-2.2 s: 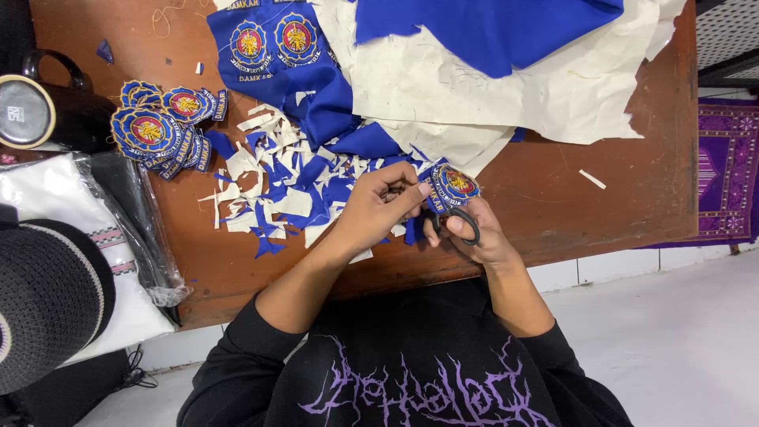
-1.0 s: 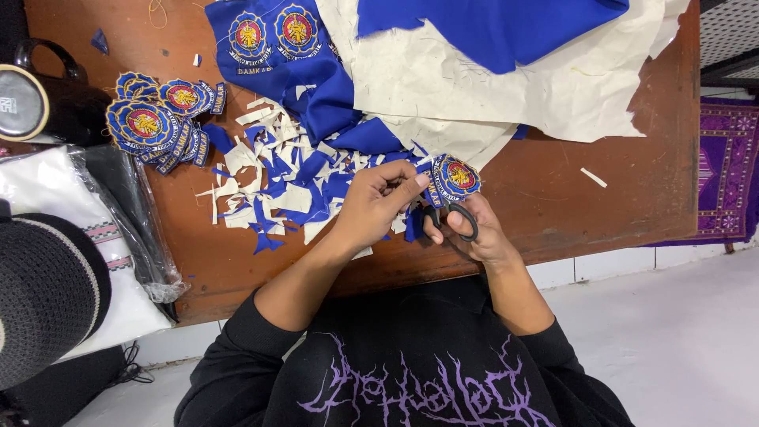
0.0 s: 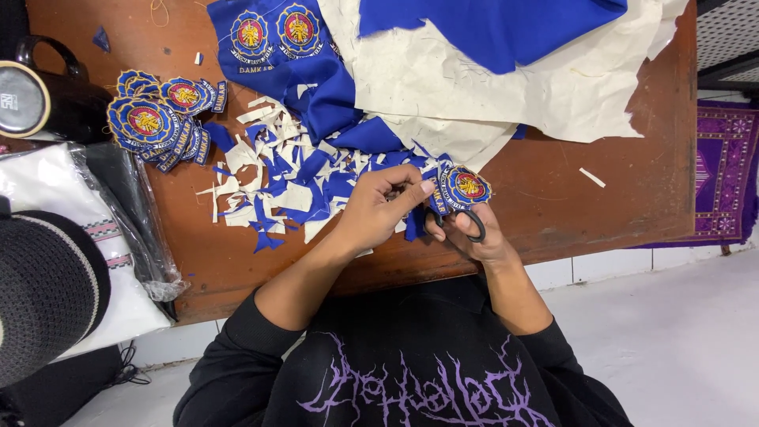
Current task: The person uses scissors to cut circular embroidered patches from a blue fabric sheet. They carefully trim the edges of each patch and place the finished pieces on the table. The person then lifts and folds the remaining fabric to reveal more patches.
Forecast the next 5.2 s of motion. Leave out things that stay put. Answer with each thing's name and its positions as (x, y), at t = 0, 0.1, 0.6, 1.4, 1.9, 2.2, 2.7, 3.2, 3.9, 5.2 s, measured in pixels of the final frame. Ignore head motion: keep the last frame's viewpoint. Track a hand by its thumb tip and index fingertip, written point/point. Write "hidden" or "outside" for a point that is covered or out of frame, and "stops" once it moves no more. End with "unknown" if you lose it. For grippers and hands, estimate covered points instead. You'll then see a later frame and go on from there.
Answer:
black-handled scissors: (446, 211) (446, 211) (445, 209) (444, 208) (446, 209) (444, 208) (444, 207) (443, 205) (441, 206) (510, 197)
round embroidered patch on blue fabric: (460, 187) (460, 188) (461, 184) (460, 179) (464, 181) (458, 181) (457, 183) (457, 183) (455, 182) (476, 180)
left hand: (429, 182)/(429, 201) (429, 183)/(429, 200) (430, 182)/(428, 200) (427, 182)/(422, 202) (431, 185)/(424, 206) (430, 186)/(422, 206) (425, 181)/(425, 191) (427, 179)/(426, 190) (423, 178)/(420, 189) (413, 165)/(424, 192)
right hand: (459, 223)/(439, 191) (458, 220)/(439, 190) (457, 223)/(437, 194) (452, 220)/(436, 189) (457, 222)/(438, 193) (455, 222)/(438, 192) (453, 222)/(439, 193) (450, 222)/(441, 192) (437, 221)/(440, 182) (481, 189)/(519, 192)

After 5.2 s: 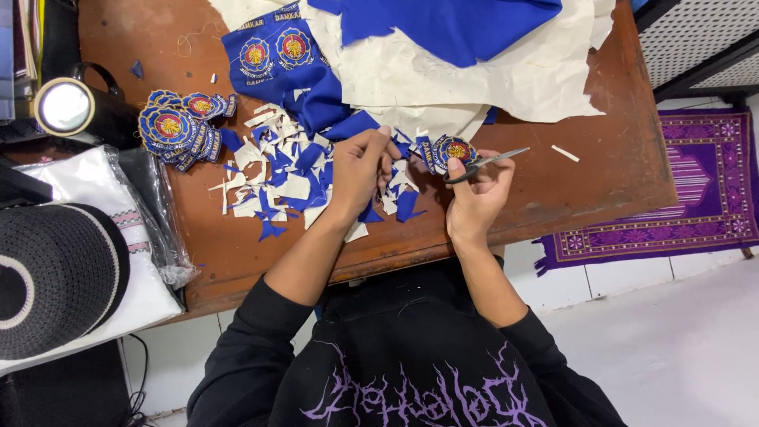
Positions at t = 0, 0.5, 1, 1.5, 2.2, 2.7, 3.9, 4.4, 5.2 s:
black-handled scissors: (482, 164) (468, 164) (475, 164) (483, 161) (450, 166) (425, 109) (413, 150) (419, 140) (406, 157)
round embroidered patch on blue fabric: (449, 153) (432, 155) (438, 157) (448, 149) (404, 146) (377, 140) (382, 144) (377, 142) (373, 149)
left hand: (387, 129)/(399, 154) (419, 154)/(424, 155) (423, 159)/(431, 151) (424, 158)/(423, 157) (384, 131)/(385, 133) (363, 118)/(362, 106) (377, 123)/(375, 109) (375, 117)/(375, 101) (372, 122)/(374, 122)
right hand: (455, 159)/(489, 159) (440, 160)/(470, 155) (450, 160)/(481, 157) (460, 155)/(489, 155) (430, 178)/(446, 160) (414, 121)/(415, 98) (408, 162)/(403, 145) (413, 153)/(408, 134) (405, 171)/(402, 153)

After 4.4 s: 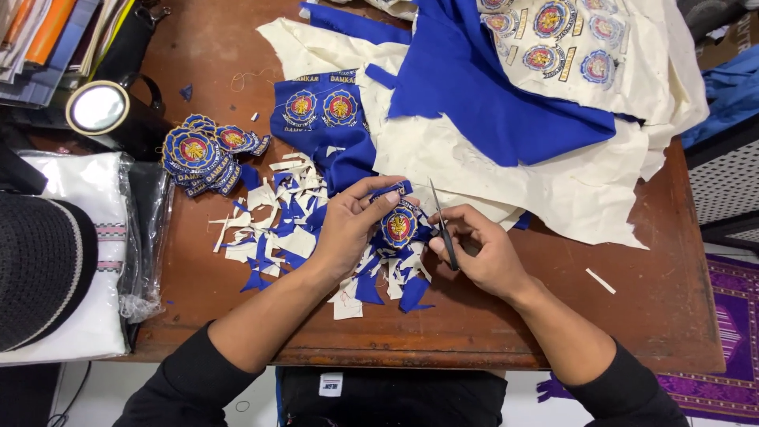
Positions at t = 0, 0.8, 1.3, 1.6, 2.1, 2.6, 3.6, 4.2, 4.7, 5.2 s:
black-handled scissors: (444, 229) (426, 243) (427, 245) (427, 242) (426, 246) (428, 244) (431, 251) stops
round embroidered patch on blue fabric: (398, 221) (393, 225) (399, 234) (403, 238) (403, 241) stops
left hand: (403, 194)/(406, 178) (398, 198)/(400, 198) (406, 206)/(406, 209) (407, 210)/(410, 212) (409, 212)/(411, 212) (408, 213)/(411, 213) (409, 215)/(408, 219) (406, 215)/(404, 222) (406, 215)/(405, 221) (406, 214)/(406, 216)
right hand: (434, 241)/(434, 219) (421, 258)/(422, 237) (420, 260)/(420, 241) (421, 258)/(418, 239) (420, 261)/(419, 240) (421, 261)/(421, 238) (426, 263)/(416, 248) stops

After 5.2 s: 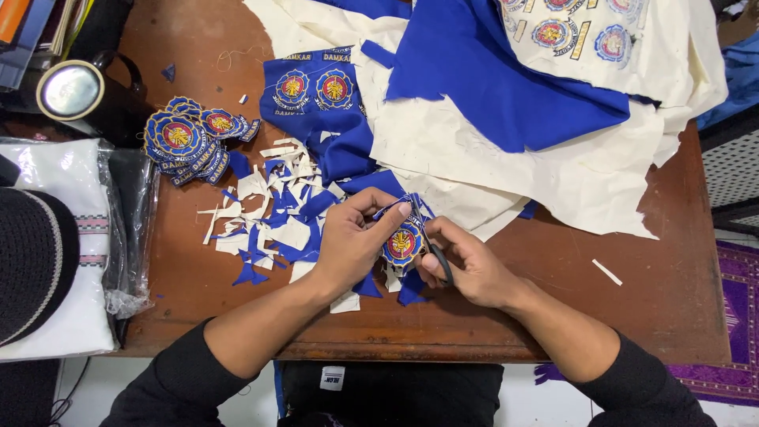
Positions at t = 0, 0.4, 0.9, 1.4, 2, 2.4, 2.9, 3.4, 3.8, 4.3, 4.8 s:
black-handled scissors: (429, 244) (430, 243) (431, 242) (431, 242) (432, 244) (432, 241) (430, 241) (431, 234) (452, 216) (453, 219) (469, 207)
round embroidered patch on blue fabric: (402, 241) (402, 240) (405, 241) (405, 241) (406, 244) (407, 243) (407, 242) (405, 240) (405, 239) (411, 251) (411, 227)
left hand: (404, 206)/(405, 209) (405, 206)/(405, 210) (408, 210)/(408, 212) (407, 209)/(408, 212) (408, 211)/(408, 214) (408, 211)/(410, 214) (410, 211)/(412, 213) (407, 211)/(409, 211) (416, 212)/(416, 198) (414, 230)/(423, 202) (424, 238)/(420, 216)
right hand: (422, 257)/(417, 247) (422, 256)/(414, 247) (425, 257)/(416, 246) (424, 255)/(416, 247) (426, 257)/(416, 246) (427, 255)/(417, 244) (423, 257)/(417, 246) (422, 253)/(418, 236) (432, 233)/(440, 201) (424, 240)/(437, 206) (440, 223)/(459, 195)

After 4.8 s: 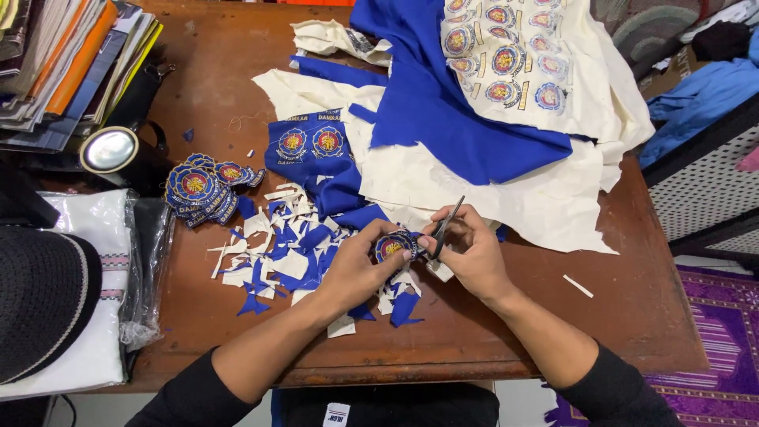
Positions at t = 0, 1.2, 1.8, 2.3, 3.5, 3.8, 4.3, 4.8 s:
black-handled scissors: (444, 228) (442, 231) (444, 227) (443, 227) (442, 229) (442, 228) (422, 238) (411, 257)
round embroidered patch on blue fabric: (396, 248) (386, 247) (383, 245) (388, 250) (384, 243) (384, 245) (359, 228) (350, 225)
left hand: (407, 256)/(403, 238) (405, 249)/(396, 259) (400, 245)/(395, 255) (412, 252)/(406, 263) (408, 246)/(400, 256) (410, 249)/(401, 257) (385, 228)/(379, 245) (378, 220)/(372, 237)
right hand: (420, 242)/(434, 219) (417, 248)/(430, 224) (418, 242)/(432, 219) (421, 247)/(430, 226) (414, 250)/(427, 225) (415, 248)/(428, 224) (417, 255)/(411, 240) (412, 279)/(400, 262)

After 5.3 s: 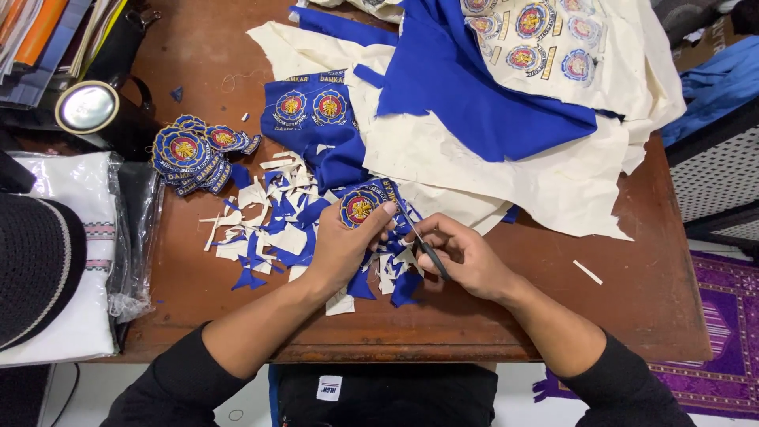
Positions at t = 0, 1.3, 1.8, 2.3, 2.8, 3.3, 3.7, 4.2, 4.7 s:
left hand: (393, 206)/(383, 219) (395, 207)/(384, 230) (397, 209)/(388, 229) (401, 214)/(390, 231) stops

